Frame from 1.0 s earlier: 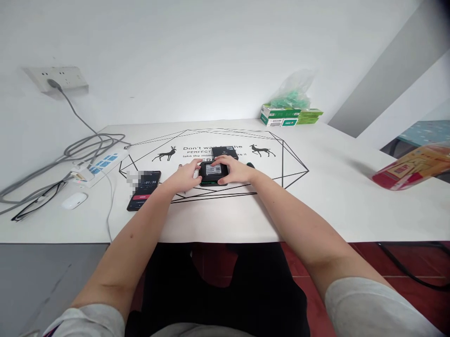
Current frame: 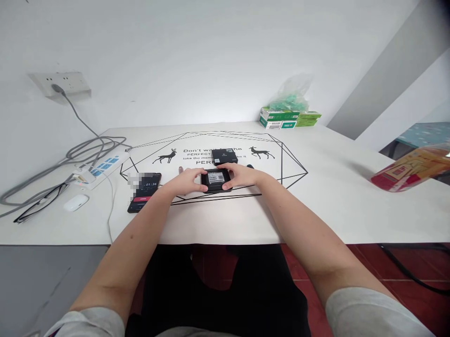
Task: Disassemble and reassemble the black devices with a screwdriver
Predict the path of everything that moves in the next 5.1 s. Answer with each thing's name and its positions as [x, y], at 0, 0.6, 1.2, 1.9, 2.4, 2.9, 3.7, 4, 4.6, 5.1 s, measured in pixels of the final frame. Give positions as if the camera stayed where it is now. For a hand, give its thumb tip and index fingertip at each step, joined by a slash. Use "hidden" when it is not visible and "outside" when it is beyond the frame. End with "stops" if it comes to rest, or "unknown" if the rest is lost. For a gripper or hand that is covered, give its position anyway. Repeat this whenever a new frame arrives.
left hand: [208, 190]/[206, 175] [207, 190]/[205, 176] [196, 174]/[201, 169] [194, 172]/[194, 176] [203, 177]/[204, 179] unknown
right hand: [221, 190]/[215, 169] [221, 190]/[215, 168] [220, 189]/[216, 169] [231, 164]/[231, 165] [222, 173]/[222, 172] [222, 173]/[223, 172] [223, 173]/[223, 172] [222, 173]/[223, 172] [221, 174]/[223, 173] [219, 176]/[220, 175]

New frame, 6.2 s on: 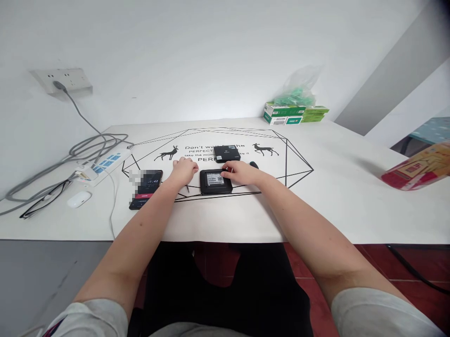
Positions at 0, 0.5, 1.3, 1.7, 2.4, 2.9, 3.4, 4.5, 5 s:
left hand: [195, 168]/[197, 173] [196, 167]/[198, 172] [196, 170]/[196, 175] [200, 166]/[201, 171] [214, 165]/[213, 171] [204, 167]/[204, 174] [203, 173]/[203, 176] [203, 173]/[203, 176] [212, 198]/[210, 173]
right hand: [221, 173]/[222, 172] [221, 173]/[222, 172] [221, 173]/[221, 172] [221, 170]/[219, 166] [216, 169]/[218, 172] [227, 168]/[230, 166] [224, 173]/[223, 173] [227, 174]/[222, 174] [247, 168]/[248, 160]

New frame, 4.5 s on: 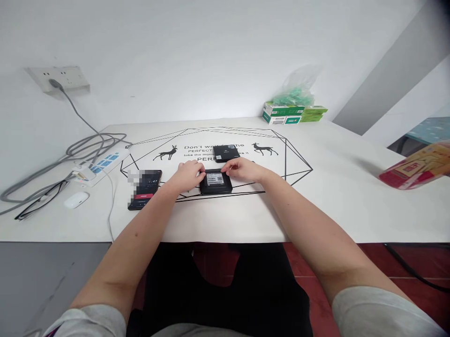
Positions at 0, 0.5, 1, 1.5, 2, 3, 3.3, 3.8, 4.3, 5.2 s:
green and black screwdriver: hidden [254, 172] [240, 147] [237, 150] stops
left hand: [203, 173]/[203, 176] [212, 198]/[209, 173] [213, 197]/[212, 173] [216, 198]/[216, 174] stops
right hand: [226, 174]/[222, 174] [246, 168]/[248, 160] [239, 139]/[243, 132] [235, 144]/[237, 135] [228, 150]/[231, 139] [235, 145]/[228, 139] [228, 149]/[230, 139] [233, 145]/[231, 138] [235, 144]/[235, 140] [234, 145]/[230, 138]

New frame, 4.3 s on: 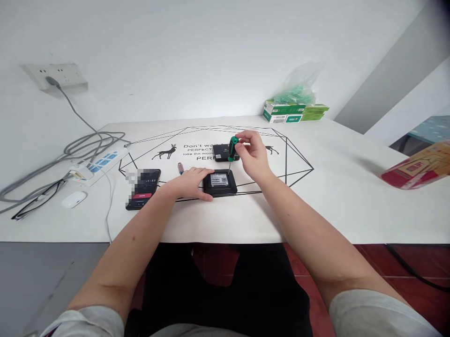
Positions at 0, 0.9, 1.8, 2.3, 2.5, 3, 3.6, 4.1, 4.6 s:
left hand: [213, 200]/[214, 172] [213, 200]/[214, 172] [220, 188]/[220, 172] [216, 198]/[216, 171] [218, 200]/[216, 170] [217, 202]/[215, 171] [216, 203]/[214, 171] [212, 203]/[211, 171] [216, 206]/[211, 172]
right hand: [235, 143]/[236, 138] [235, 144]/[230, 136] [220, 143]/[229, 141] [224, 141]/[222, 144] [222, 142]/[225, 143] [234, 140]/[238, 140] [230, 146]/[232, 140] [230, 149]/[231, 140] [229, 150]/[230, 142]

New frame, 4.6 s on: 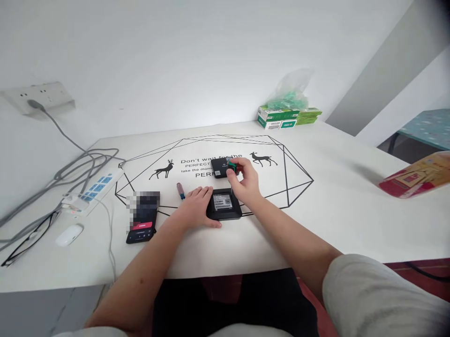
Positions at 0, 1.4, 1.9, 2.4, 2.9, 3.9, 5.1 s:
green and black screwdriver: [231, 170] [212, 190] [214, 191] stops
right hand: [228, 171]/[229, 164] [208, 188]/[207, 180] [219, 181]/[213, 178] [214, 186]/[214, 176] [219, 183]/[208, 179] [214, 186]/[209, 178] [211, 193]/[214, 179]

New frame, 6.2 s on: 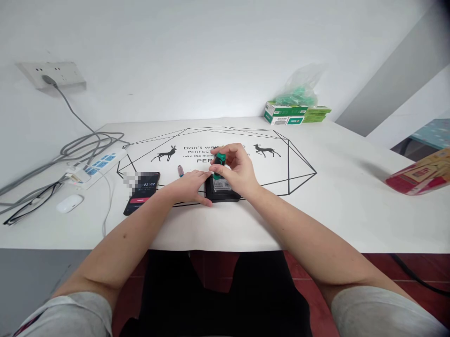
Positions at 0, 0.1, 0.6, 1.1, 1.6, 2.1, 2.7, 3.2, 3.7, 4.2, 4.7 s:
green and black screwdriver: [219, 166] [214, 166] [215, 166] [224, 155] [222, 157] [219, 158] stops
left hand: [213, 205]/[214, 176] [212, 205]/[213, 177] [212, 205]/[214, 175] [214, 209]/[216, 179] [216, 213]/[217, 182] stops
right hand: [210, 167]/[218, 154] [213, 165]/[215, 154] [208, 168]/[211, 156] [219, 154]/[225, 142] [216, 157]/[221, 144] [220, 154]/[216, 144] [217, 156]/[221, 149] [219, 156]/[215, 146] [224, 152]/[215, 146] [217, 157]/[223, 149] [220, 154]/[218, 147]

